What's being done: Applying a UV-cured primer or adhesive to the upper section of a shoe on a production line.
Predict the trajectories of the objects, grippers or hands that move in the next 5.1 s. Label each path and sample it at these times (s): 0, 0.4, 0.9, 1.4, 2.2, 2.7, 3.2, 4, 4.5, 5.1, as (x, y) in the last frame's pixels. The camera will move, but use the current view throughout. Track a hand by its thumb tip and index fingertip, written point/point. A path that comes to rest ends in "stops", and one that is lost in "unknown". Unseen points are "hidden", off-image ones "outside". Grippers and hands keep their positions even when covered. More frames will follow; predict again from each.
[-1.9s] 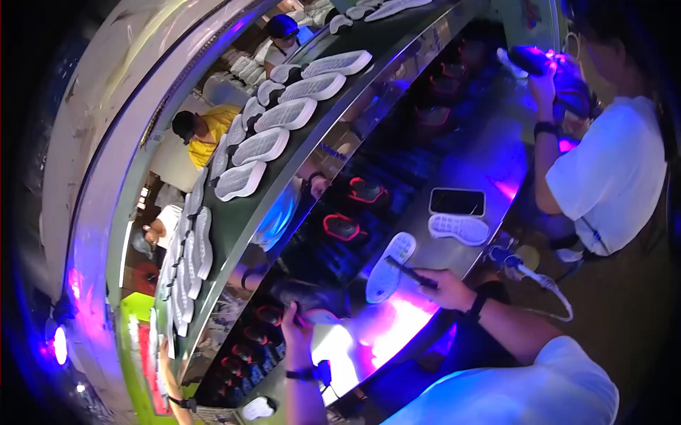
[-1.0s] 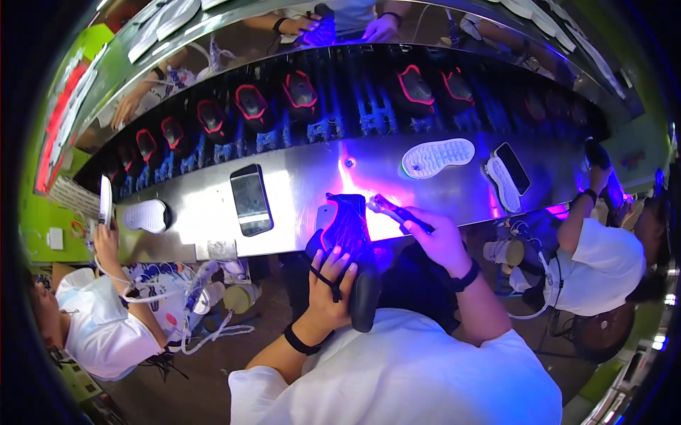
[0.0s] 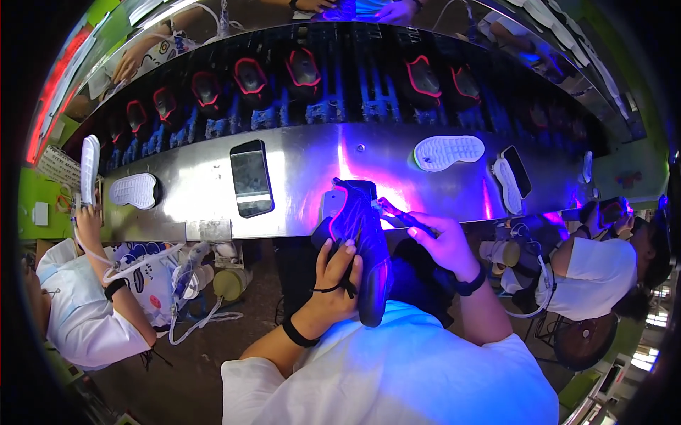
black-handled glue brush: (404, 218) (418, 239) (415, 237) (429, 244) (427, 210) (406, 212) (415, 224) (397, 226) (436, 237) (428, 248)
black shoe upper with red trim: (356, 244) (362, 234) (349, 225) (353, 213) (350, 192) (347, 234) (372, 264) (325, 234) (339, 221) (346, 255)
left hand: (371, 279)/(355, 252) (372, 268)/(360, 242) (377, 257)/(352, 223) (383, 229)/(351, 188) (355, 229)/(326, 148) (358, 284)/(329, 213) (386, 287)/(370, 237) (320, 234)/(314, 204) (325, 203)/(328, 192) (320, 226)/(348, 233)
right hand: (409, 233)/(404, 216) (424, 255)/(417, 238) (421, 252)/(414, 231) (431, 262)/(424, 241) (425, 233)/(426, 205) (409, 232)/(401, 205) (424, 238)/(412, 216) (410, 241)/(396, 223) (442, 255)/(439, 232) (436, 265)/(433, 240)

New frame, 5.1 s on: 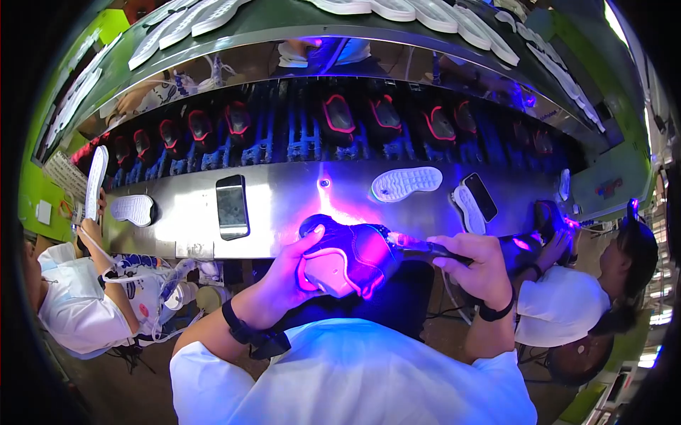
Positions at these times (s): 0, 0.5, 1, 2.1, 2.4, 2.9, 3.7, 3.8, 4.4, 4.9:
black-handled glue brush: (428, 248) (424, 213) (402, 213) (389, 245) (424, 203) (431, 187) (430, 187) (432, 186) (439, 182) (422, 219)
black shoe upper with red trim: (346, 255) (343, 229) (330, 240) (316, 214) (305, 200) (244, 136) hidden hidden hidden (258, 120)
black shoe upper with red trim: (385, 114) (385, 114) (385, 114) (385, 114) (385, 114) (385, 114) (385, 114) (385, 114) (387, 159) (354, 231)
left hand: (320, 226)/(348, 233) (311, 208)/(340, 225) (318, 239)/(362, 248) (310, 220)/(304, 185) (293, 184)/(284, 166) (268, 103)/(263, 109) (322, 88)/(312, 86) (344, 89)/(335, 95) (318, 140)/(336, 144) (379, 261)/(349, 215)
right hand: (436, 265)/(433, 240) (432, 227)/(427, 201) (410, 225)/(404, 202) (395, 254)/(389, 236) (427, 222)/(427, 201) (430, 205)/(432, 188) (429, 205)/(431, 188) (431, 203)/(435, 186) (436, 198)/(434, 187) (426, 229)/(426, 214)

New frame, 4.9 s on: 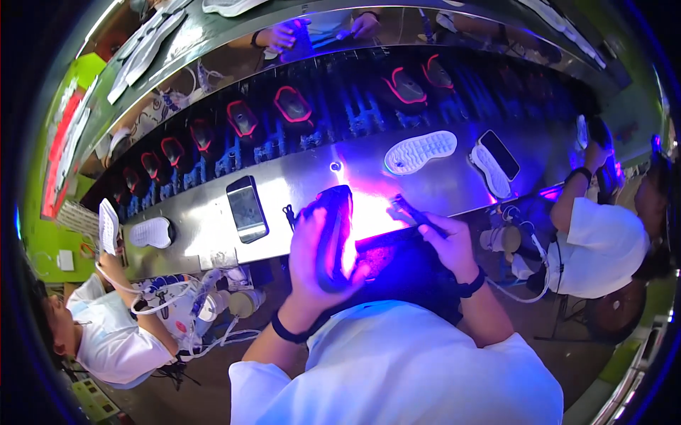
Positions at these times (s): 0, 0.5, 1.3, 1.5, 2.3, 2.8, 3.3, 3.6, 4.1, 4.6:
black-handled glue brush: (418, 217) (390, 217) (415, 262) (424, 260) (462, 255) (463, 192) (440, 166) (447, 168) (440, 196) (441, 218)
black shoe upper with red trim: (330, 236) (347, 248) (353, 245) (362, 240) (399, 214) (396, 177) (374, 186) (392, 202) (401, 230) (397, 225)
left hand: (367, 267)/(327, 216) (357, 286)/(356, 268) (368, 282)/(373, 257) (385, 278)/(382, 247) (428, 226)/(410, 185) (425, 195)/(397, 136) (369, 227)/(357, 155) (406, 249)/(386, 174) (406, 230)/(392, 202) (400, 216)/(392, 199)
right hand: (423, 228)/(423, 211) (394, 228)/(391, 216) (423, 275)/(417, 261) (431, 274)/(425, 258) (460, 272)/(460, 252) (467, 211)/(467, 188) (443, 182)/(437, 165) (455, 182)/(446, 159) (447, 213)/(440, 197) (449, 227)/(442, 214)

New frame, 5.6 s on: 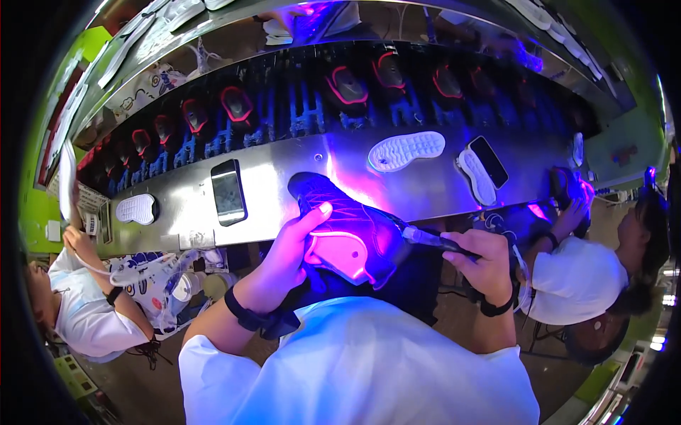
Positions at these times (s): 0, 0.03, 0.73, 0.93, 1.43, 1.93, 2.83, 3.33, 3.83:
black-handled glue brush: (436, 241) (438, 238) (401, 213) (401, 231) (390, 218) (442, 229) (407, 197) (429, 195) (440, 175)
black shoe upper with red trim: (346, 232) (346, 232) (324, 231) (318, 235) (320, 181) (389, 199) (344, 199) (321, 191) (266, 112)
left hand: (325, 202)/(342, 211) (324, 201)/(344, 212) (314, 229)/(362, 259) (314, 232)/(364, 261) (326, 220)/(306, 165) (327, 201)/(349, 203) (320, 216)/(340, 220) (317, 208)/(294, 181) (269, 96)/(260, 89)
right hand: (444, 258)/(445, 235) (446, 255)/(446, 232) (412, 227)/(402, 198) (398, 240)/(392, 217) (393, 236)/(394, 215) (448, 248)/(449, 221) (412, 216)/(408, 189) (430, 215)/(428, 194) (436, 187)/(438, 173)

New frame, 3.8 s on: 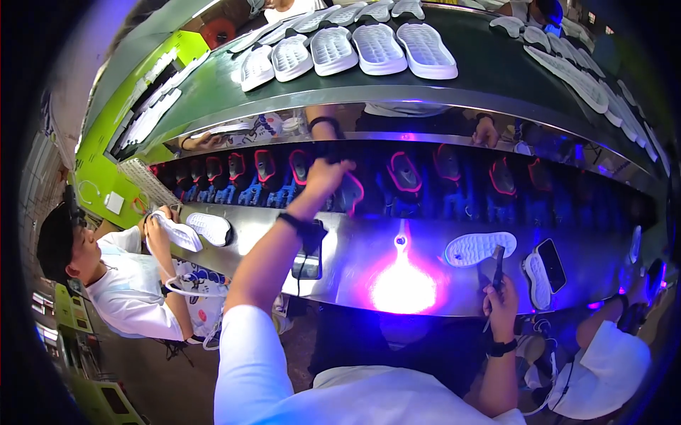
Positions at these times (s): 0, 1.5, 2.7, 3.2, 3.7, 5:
black-handled glue brush: (497, 276) (490, 275) (449, 296) (444, 327) (444, 348) (480, 362)
black shoe upper with red trim: (343, 186) hidden (350, 159) stops
black shoe upper with red trim: (447, 163) (455, 165) (392, 326) (397, 326) (399, 329) (453, 320)
left hand: (350, 166)/(342, 156) (433, 149)/(425, 142) (392, 360)/(396, 340) (390, 359)/(398, 345) (392, 359)/(403, 344) (455, 335)/(458, 299)
right hand: (490, 288)/(495, 273) (480, 293)/(489, 277) (450, 308)/(453, 295) (446, 337)/(446, 324) (445, 357)/(444, 345) (474, 376)/(476, 361)

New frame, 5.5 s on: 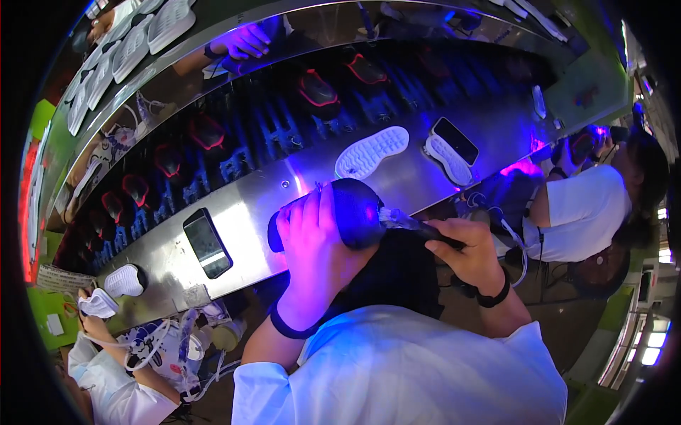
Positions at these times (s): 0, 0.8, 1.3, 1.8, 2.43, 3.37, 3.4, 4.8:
black-handled glue brush: (421, 228) (379, 185) (399, 208) (391, 226) (404, 240) (432, 213) (431, 210) (399, 222)
black shoe upper with red trim: (338, 215) (324, 225) (347, 249) (342, 252) (328, 249) (347, 248) (345, 246) (336, 202)
left hand: (367, 232)/(326, 182) (342, 274)/(308, 207) (362, 273)/(346, 224) (344, 261)/(333, 220) (323, 241)/(312, 216) (310, 232)/(340, 230) (307, 231)/(338, 228) (335, 212)/(323, 168)
right hand: (427, 247)/(426, 224) (387, 204)/(380, 182) (411, 225)/(397, 204) (401, 239)/(394, 219) (420, 252)/(408, 236) (445, 226)/(438, 203) (443, 225)/(436, 201) (405, 233)/(402, 214)

